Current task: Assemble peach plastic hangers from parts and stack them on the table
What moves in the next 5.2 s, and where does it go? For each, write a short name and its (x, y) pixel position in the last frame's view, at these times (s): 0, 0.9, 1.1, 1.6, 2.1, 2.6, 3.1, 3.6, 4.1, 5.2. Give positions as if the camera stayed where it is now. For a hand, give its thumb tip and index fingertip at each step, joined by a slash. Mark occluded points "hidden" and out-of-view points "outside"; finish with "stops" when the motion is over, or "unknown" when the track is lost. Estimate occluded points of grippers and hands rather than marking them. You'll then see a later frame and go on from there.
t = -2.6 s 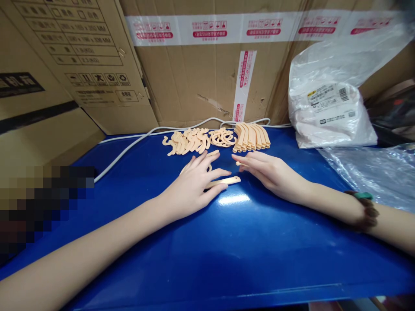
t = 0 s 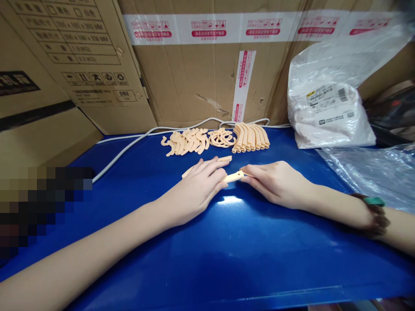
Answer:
peach folding plastic hanger: (217, 175) (221, 176) (223, 181) (218, 190) (218, 190) (218, 192) (218, 192) (217, 191) (219, 187) (217, 182)
small curved peach hanger clip: (246, 174) hidden hidden (264, 199) (264, 187) (245, 191) (234, 197) (228, 199) hidden (228, 184)
left hand: (227, 184)/(230, 183) (227, 184)/(230, 183) (233, 192)/(230, 194) (219, 177)/(223, 165) (220, 175)/(223, 163) (219, 178)/(220, 160) (218, 176)/(220, 163) (219, 177)/(222, 162) (224, 177)/(227, 157) (208, 170)/(217, 163)
right hand: (242, 181)/(242, 181) (241, 187)/(247, 185) (241, 197)/(254, 191) (250, 219)/(252, 202) (256, 171)/(251, 178) (241, 203)/(236, 189) (239, 219)/(231, 204) (243, 214)/(225, 204) (246, 202)/(225, 201) (240, 188)/(227, 174)

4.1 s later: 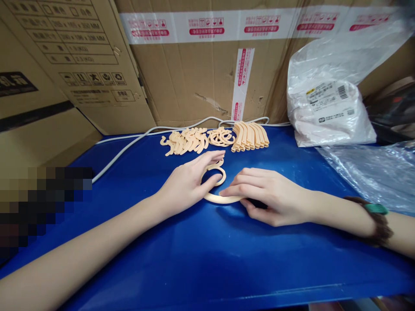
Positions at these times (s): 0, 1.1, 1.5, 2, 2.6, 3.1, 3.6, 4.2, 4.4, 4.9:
peach folding plastic hanger: (217, 187) (215, 181) (219, 184) (229, 182) (192, 175) (187, 165) stops
small curved peach hanger clip: hidden (226, 183) (227, 186) (237, 175) (187, 165) (183, 157) stops
left hand: (222, 176)/(226, 156) (206, 169)/(216, 162) (201, 168)/(215, 161) (208, 183)/(225, 161) (177, 183)/(185, 169) (175, 172)/(183, 164) (177, 170)/(183, 160) (229, 195)/(235, 172) (226, 195)/(231, 177) (226, 194)/(231, 177)
right hand: (245, 201)/(224, 200) (238, 187)/(226, 173) (237, 183)/(228, 169) (233, 212)/(221, 168) (234, 204)/(223, 166) (234, 203)/(225, 170) (234, 203)/(225, 170) (241, 176)/(232, 166) (259, 143)/(255, 141) (268, 126)/(271, 124)

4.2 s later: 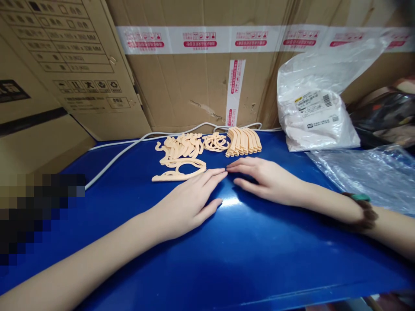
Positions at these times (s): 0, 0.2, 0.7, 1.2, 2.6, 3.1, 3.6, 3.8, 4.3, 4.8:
peach hanger arm: hidden hidden hidden (261, 140) (234, 191) (237, 193) stops
peach hanger arm: hidden hidden hidden (257, 141) (235, 185) stops
left hand: (224, 200)/(229, 177) (220, 200)/(225, 182) (220, 199)/(225, 183) (219, 198)/(224, 182) (217, 192)/(215, 188) (215, 190)/(215, 186) (216, 191)/(215, 186) (216, 190)/(215, 186) (216, 191)/(216, 187) (217, 193)/(212, 190)
right hand: (235, 181)/(226, 172) (252, 149)/(248, 146) (261, 132)/(264, 129) (250, 139)/(255, 134) (242, 191)/(221, 178) (213, 145)/(219, 143) (215, 141)/(215, 142) (215, 142)/(214, 144) (220, 137)/(214, 134) (226, 146)/(214, 134)

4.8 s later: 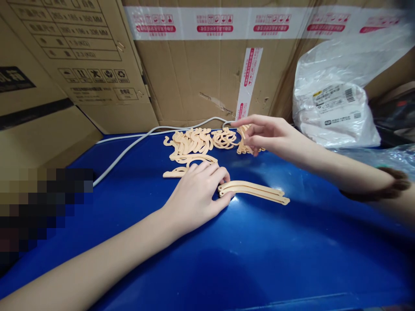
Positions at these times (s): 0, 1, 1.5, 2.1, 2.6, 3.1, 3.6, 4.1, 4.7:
peach hanger arm: (255, 192) (258, 192) (258, 193) (270, 191) (214, 182) (207, 181) (214, 187) (220, 183) (220, 185)
peach hanger arm: (253, 186) (262, 187) stops
peach hanger hook: (240, 131) (249, 156) (245, 162) (246, 161) (248, 160) (246, 159) (245, 161) (250, 157) (249, 158)
left hand: (232, 192)/(227, 188) (235, 193)/(228, 190) (235, 195)/(230, 194) (238, 180)/(233, 181) (214, 144)/(218, 155) (232, 188)/(214, 187) (232, 186)/(216, 194) (234, 183)/(220, 192) (230, 184)/(221, 192)
right hand: (244, 143)/(230, 129) (248, 154)/(254, 162) (245, 161)/(238, 150) (246, 160)/(239, 149) (248, 159)/(241, 148) (247, 161)/(238, 161) (245, 171)/(242, 168) (248, 167)/(246, 163) (249, 170)/(242, 164)

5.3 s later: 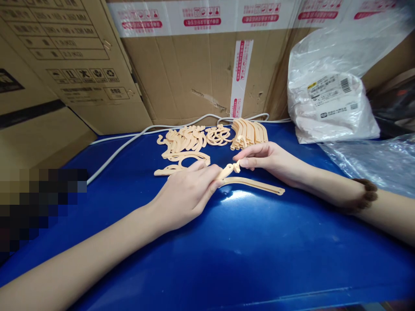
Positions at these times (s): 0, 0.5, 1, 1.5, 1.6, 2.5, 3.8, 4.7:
peach hanger arm: (213, 180) (214, 179) (216, 179) (217, 179) (217, 179) (217, 182) (192, 194) (191, 194)
peach hanger hook: (241, 153) (241, 153) (240, 153) (239, 154) (239, 154) (240, 156) (210, 146) (210, 146)
left hand: (220, 180)/(215, 188) (220, 179)/(219, 182) (219, 179)/(219, 179) (223, 181)/(219, 179) (223, 180)/(219, 180) (220, 181)/(218, 179) (222, 170)/(214, 171) (224, 168)/(216, 168)
right hand: (238, 165)/(233, 160) (239, 167)/(231, 162) (238, 167)/(232, 164) (236, 168)/(233, 167) (235, 168)/(232, 167) (237, 170)/(234, 170) (242, 164)/(257, 179) (242, 171)/(232, 173)

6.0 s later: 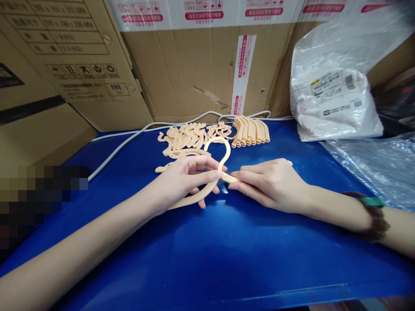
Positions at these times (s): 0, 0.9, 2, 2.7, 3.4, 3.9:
peach hanger arm: (193, 199) (195, 200) (198, 201) (187, 181) (184, 176) (178, 173)
peach hanger arm: (254, 177) (258, 178) (258, 179) (255, 181) (252, 182) (245, 174)
peach hanger hook: (222, 150) (224, 154) (226, 156) (228, 159) (228, 157) (222, 151)
left hand: (227, 176)/(225, 175) (224, 177)/(235, 177) (226, 178)/(235, 187) (224, 186)/(210, 192) (220, 184)/(207, 190) (214, 177)/(204, 182)
right hand: (233, 186)/(240, 188) (234, 186)/(245, 192) (233, 188)/(240, 192) (238, 193)/(242, 197) (236, 191)/(233, 191) (237, 178)/(232, 172)

